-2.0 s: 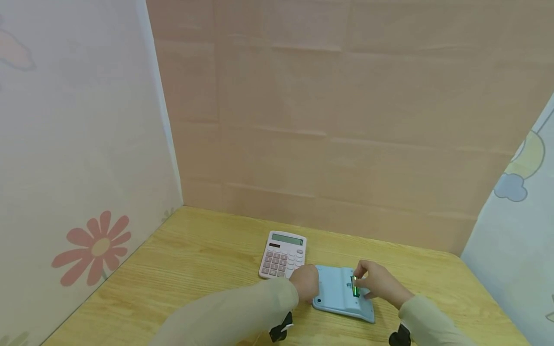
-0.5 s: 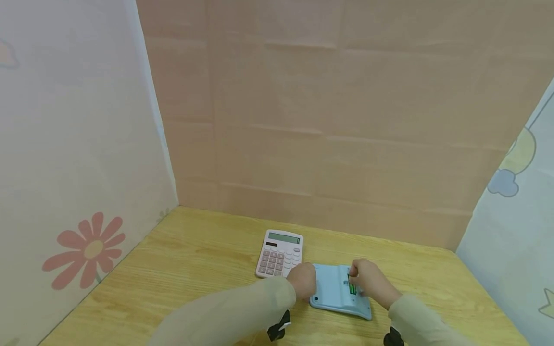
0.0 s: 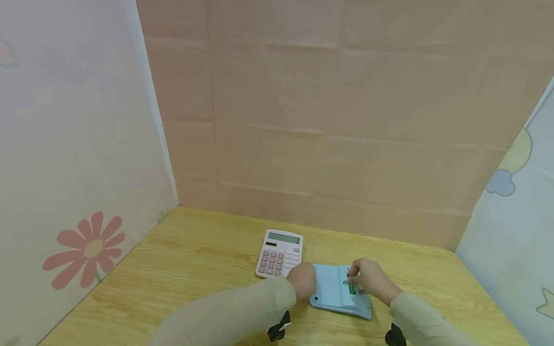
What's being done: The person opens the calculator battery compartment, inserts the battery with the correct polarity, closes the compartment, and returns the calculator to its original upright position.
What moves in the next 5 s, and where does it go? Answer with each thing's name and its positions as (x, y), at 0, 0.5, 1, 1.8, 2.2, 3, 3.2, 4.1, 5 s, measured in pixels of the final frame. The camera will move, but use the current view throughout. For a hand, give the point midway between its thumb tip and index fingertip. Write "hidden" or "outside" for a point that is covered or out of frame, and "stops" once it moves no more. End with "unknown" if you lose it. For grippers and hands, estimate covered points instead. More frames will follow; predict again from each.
light blue battery cover: hidden hidden hidden hidden hidden (373, 273) (372, 272) (372, 260) (353, 278)

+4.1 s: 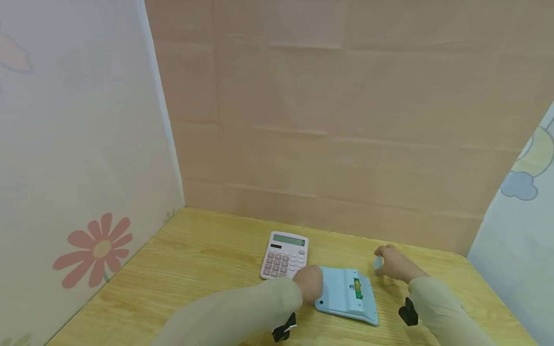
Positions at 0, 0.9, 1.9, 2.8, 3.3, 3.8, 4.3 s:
light blue battery cover: (378, 263) (359, 281) (359, 287) stops
right hand: (381, 267) (363, 286) (363, 292) (361, 292) (359, 293) (358, 289) (361, 282)

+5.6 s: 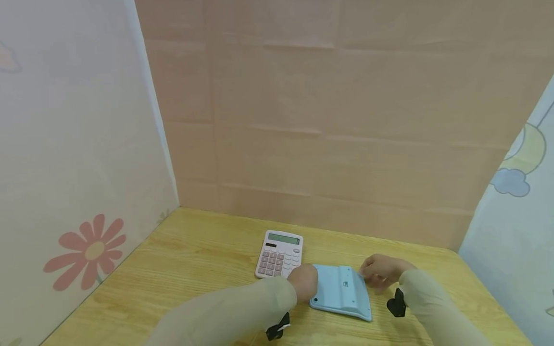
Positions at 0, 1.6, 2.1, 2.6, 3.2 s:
light blue calculator: (340, 291) (341, 291) (342, 280) (342, 274) (340, 271)
right hand: (367, 280) (366, 280) (367, 270) (368, 266) (370, 262)

